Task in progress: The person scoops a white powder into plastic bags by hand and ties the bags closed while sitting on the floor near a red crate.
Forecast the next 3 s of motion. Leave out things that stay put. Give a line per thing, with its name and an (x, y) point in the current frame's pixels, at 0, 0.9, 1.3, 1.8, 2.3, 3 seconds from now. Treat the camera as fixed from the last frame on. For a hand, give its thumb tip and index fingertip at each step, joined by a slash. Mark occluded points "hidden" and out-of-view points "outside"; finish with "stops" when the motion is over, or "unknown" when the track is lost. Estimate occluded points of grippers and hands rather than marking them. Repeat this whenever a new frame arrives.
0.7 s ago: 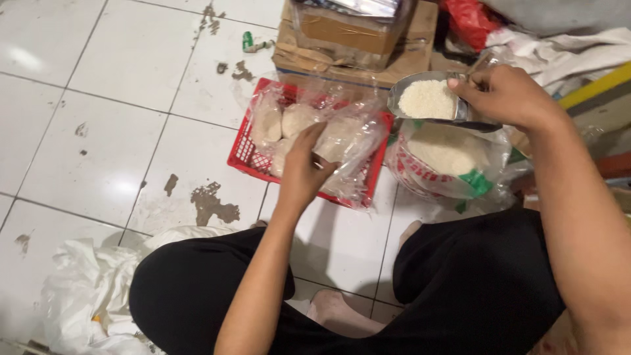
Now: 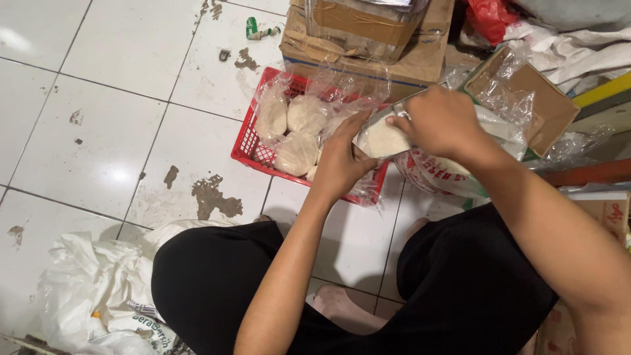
metal scoop: (386, 135) (432, 125) (520, 137) (453, 157) (455, 157) (447, 145)
clear plastic bag of white powder: (340, 138) (363, 137) (370, 141) (366, 139) stops
left hand: (375, 166)/(370, 111) (363, 167)/(353, 116) (371, 172)/(358, 122) (368, 172)/(355, 121) (366, 171)/(354, 117) (364, 166)/(347, 111)
right hand: (389, 123)/(417, 120) (446, 113)/(470, 126) (480, 150)/(481, 148) (449, 145)/(460, 149) (449, 148)/(461, 158) (461, 140)/(475, 152)

